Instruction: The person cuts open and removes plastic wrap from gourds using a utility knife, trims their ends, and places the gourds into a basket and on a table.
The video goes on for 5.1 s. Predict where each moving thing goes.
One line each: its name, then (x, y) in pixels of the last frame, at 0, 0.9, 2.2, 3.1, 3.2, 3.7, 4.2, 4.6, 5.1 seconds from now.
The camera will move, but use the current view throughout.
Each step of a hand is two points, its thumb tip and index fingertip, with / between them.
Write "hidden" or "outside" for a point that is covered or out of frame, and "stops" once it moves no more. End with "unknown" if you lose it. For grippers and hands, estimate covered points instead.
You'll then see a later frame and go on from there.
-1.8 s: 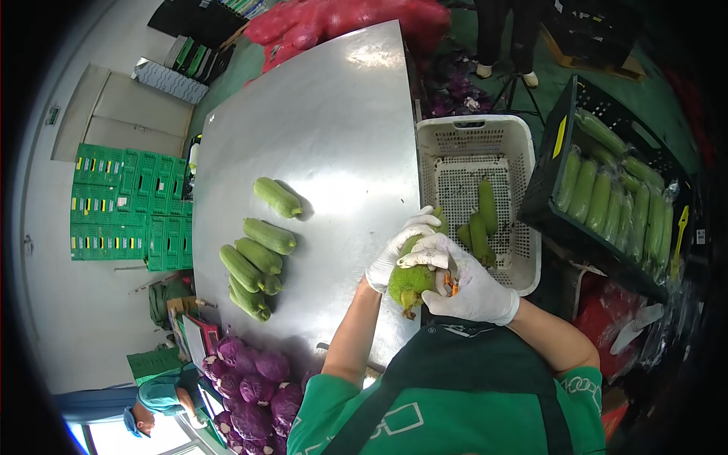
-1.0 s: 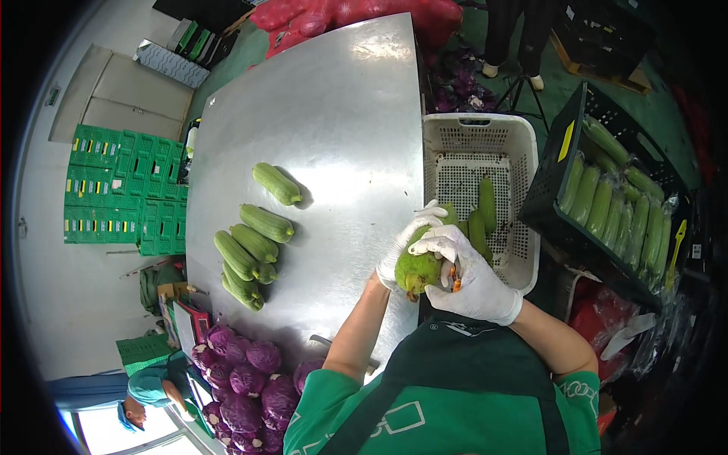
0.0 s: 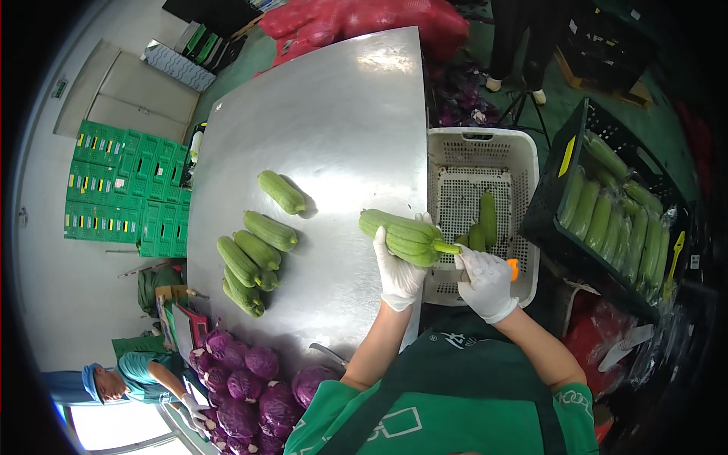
orange utility knife: (491, 267) (495, 217) (552, 291) (609, 266) (593, 262) (491, 261) (493, 187) (423, 256) (423, 267)
green gourd: (400, 237) (349, 259) hidden (265, 207) stops
green gourd: (571, 197) (571, 197) (571, 197) (592, 152) (550, 148) (384, 202) (388, 230) (389, 219) (387, 225)
clear plastic wrap: hidden hidden (598, 184) (611, 147) (571, 138) (375, 196) (379, 225) (374, 206) (373, 212)
left hand: (378, 227)/(408, 215) (324, 255)/(352, 239) (580, 171)/(594, 146) (609, 138)/(611, 157) (572, 126)/(574, 141) (374, 187)/(386, 185) (375, 221)/(382, 221) (381, 214)/(381, 219) (409, 280)/(399, 272)
right hand: (462, 264)/(459, 245) (489, 212)/(489, 209) (547, 288)/(548, 280) (601, 262)/(610, 240) (587, 257)/(595, 233) (478, 259)/(469, 235) (470, 183)/(468, 176) (411, 263)/(416, 252) (409, 273)/(416, 266)

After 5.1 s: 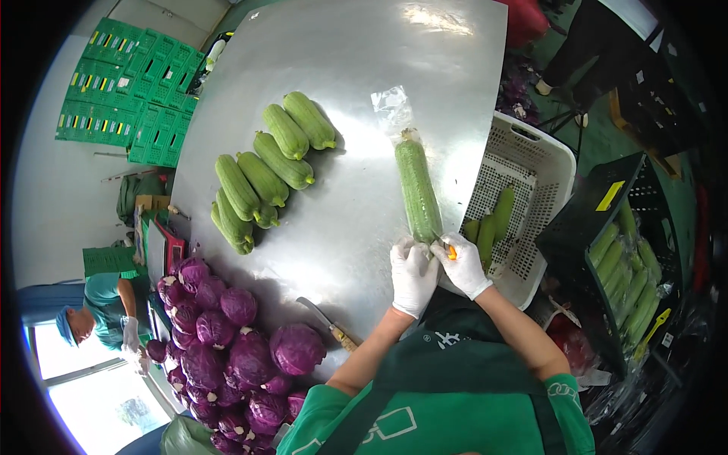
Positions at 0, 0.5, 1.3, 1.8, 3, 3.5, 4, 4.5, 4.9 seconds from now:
orange utility knife: (448, 248) (451, 246) (451, 247) (444, 253) (559, 195) (460, 226) (491, 266) (547, 240) (641, 269)
green gourd: (417, 190) (425, 185) (425, 189) (423, 188) (377, 215) (405, 201) (437, 195) (471, 232) (470, 254)
clear plastic wrap: (412, 173) (421, 169) (422, 174) (419, 173) (456, 175) (424, 145) (430, 177) (489, 213) (571, 219)
left hand: (431, 258)/(425, 247) (415, 245)/(416, 243) (406, 239)/(407, 243) (414, 243)/(416, 239) (303, 217)/(303, 221) (413, 222)/(397, 203) (428, 193)/(446, 189) (471, 239)/(496, 222) (444, 236)/(507, 245)
right hand: (432, 250)/(441, 245) (426, 249)/(441, 239) (439, 244)/(445, 245) (435, 249)/(438, 245) (565, 165)/(561, 165) (429, 222)/(440, 204) (462, 262)/(470, 245) (531, 221)/(529, 228) (665, 244)/(660, 242)

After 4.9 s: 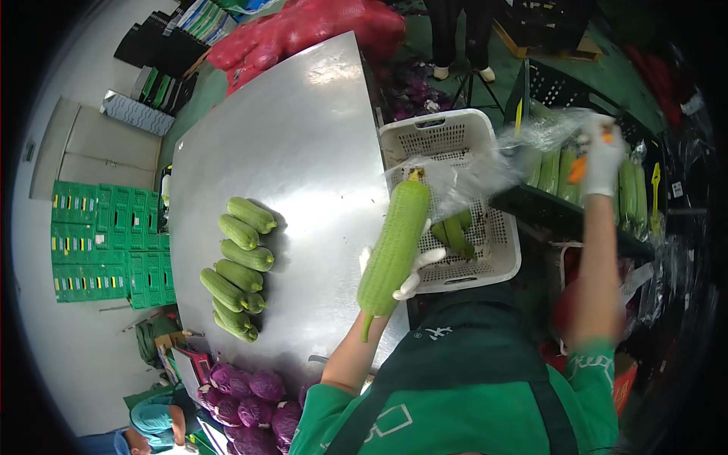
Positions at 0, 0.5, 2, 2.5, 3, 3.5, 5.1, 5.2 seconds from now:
orange utility knife: (589, 157) hidden (514, 262) (518, 262) (542, 275) hidden (632, 217) (631, 216)
green gourd: (395, 247) (426, 212) (477, 206) (479, 208) (458, 210) (448, 226) hidden hidden
green gourd: (532, 165) (532, 165) (532, 165) (532, 165) (532, 165) (532, 165) (532, 157) (543, 153)
clear plastic wrap: hidden (537, 161) (537, 161) (537, 161) (537, 161) (537, 161) (511, 164) (522, 160)
left hand: (363, 244)/(423, 223) (440, 225)/(420, 194) (458, 183)/(453, 164) (468, 187)/(458, 168) (469, 211)/(451, 201) (453, 234)/(442, 228) (543, 159)/(532, 122) (550, 158)/(543, 113)
right hand: (594, 116)/(590, 119) (675, 305)/(673, 315) (478, 269)/(505, 215) (481, 268)/(507, 217) (530, 249)/(537, 226) (629, 219)/(625, 217) (632, 202)/(625, 196) (631, 201)/(623, 194)

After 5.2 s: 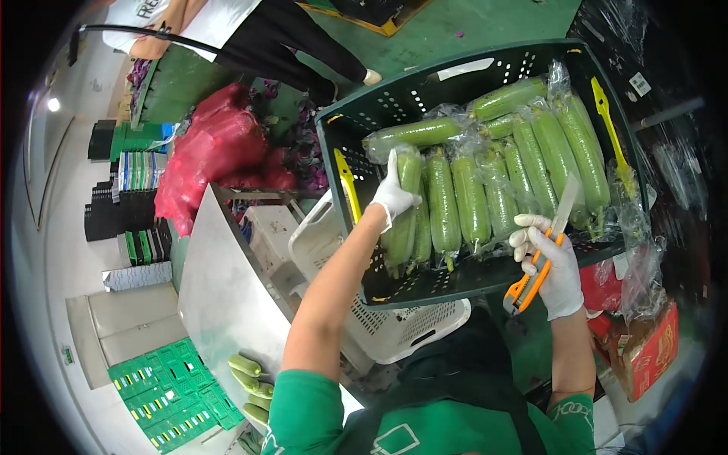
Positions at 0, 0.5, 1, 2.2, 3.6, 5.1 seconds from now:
orange utility knife: (541, 253) (402, 344) (351, 391) (324, 392) (339, 365) hidden
green gourd: (402, 210) (329, 258) (299, 356) (311, 357) (351, 378) (329, 369)
clear plastic wrap: (402, 210) (314, 248) (293, 354) (300, 357) (335, 375) hidden
left hand: (419, 200)/(385, 148) (268, 265)/(253, 227) (266, 375)/(279, 357) (282, 375)/(292, 360) (335, 401)/(330, 403) (311, 389)/(324, 381)
right hand: (534, 228)/(520, 219) (370, 350)/(371, 290) (344, 388)/(323, 378) (319, 402)/(311, 390) (329, 365)/(332, 367) unknown

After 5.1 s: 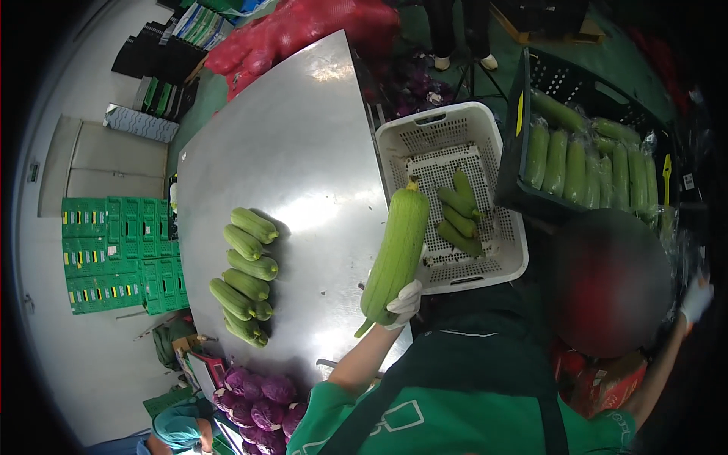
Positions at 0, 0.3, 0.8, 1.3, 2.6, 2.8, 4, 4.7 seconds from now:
orange utility knife: hidden (518, 241) (431, 311) (442, 296) (646, 220) (641, 203) (545, 216) (397, 249)
green gourd: (397, 256) (405, 249) (365, 243) (383, 228) hidden hidden hidden hidden
green gourd: (651, 185) (651, 185) (651, 185) (651, 185) (651, 185) (649, 180) (462, 133) (346, 238)
clear plastic wrap: hidden hidden hidden hidden (654, 173) (651, 170) (454, 124) (337, 238)
left hand: (384, 264)/(422, 254) (385, 262)/(427, 243) (348, 263)/(380, 229) (370, 235)/(392, 211) (450, 157)/(439, 154) (502, 86)/(487, 77) (441, 113)/(464, 119) (331, 232)/(352, 217)

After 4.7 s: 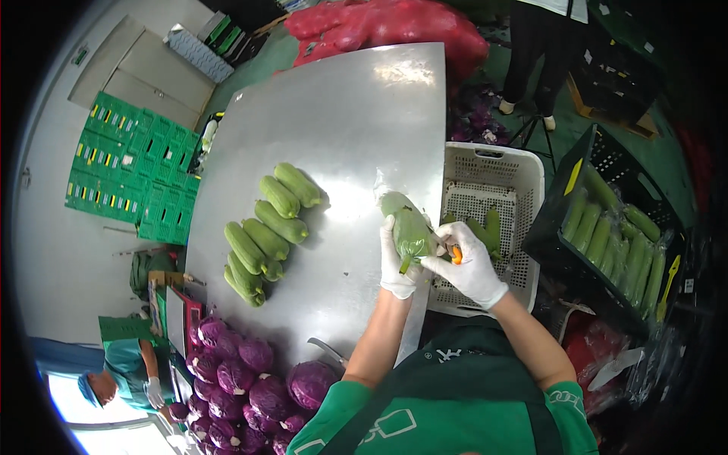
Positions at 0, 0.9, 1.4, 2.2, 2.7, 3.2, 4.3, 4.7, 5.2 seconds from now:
orange utility knife: (453, 251) (430, 273) (427, 266) (415, 190) hidden hidden (513, 249) (514, 248) (509, 236)
green gourd: (407, 226) (388, 245) (380, 244) (388, 262) (386, 287) (415, 265) (453, 276) (441, 252) (379, 220)
clear plastic wrap: (405, 222) (383, 233) (378, 241) (403, 236) (501, 131) (657, 353) hidden hidden hidden
left hand: (391, 216)/(413, 210) (378, 289)/(377, 295) (372, 277)/(363, 273) (364, 271)/(398, 262) (357, 305)/(391, 294) (407, 312)/(397, 260) (412, 313)/(440, 267) (406, 270)/(421, 235) (389, 225)/(393, 211)
right hand: (429, 261)/(439, 240) (416, 271)/(416, 270) (410, 257)/(411, 259) (413, 192)/(414, 186) (540, 100)/(544, 93) (688, 341)/(695, 336) (491, 230)/(479, 227) (495, 231)/(484, 230) (507, 226)/(504, 215)

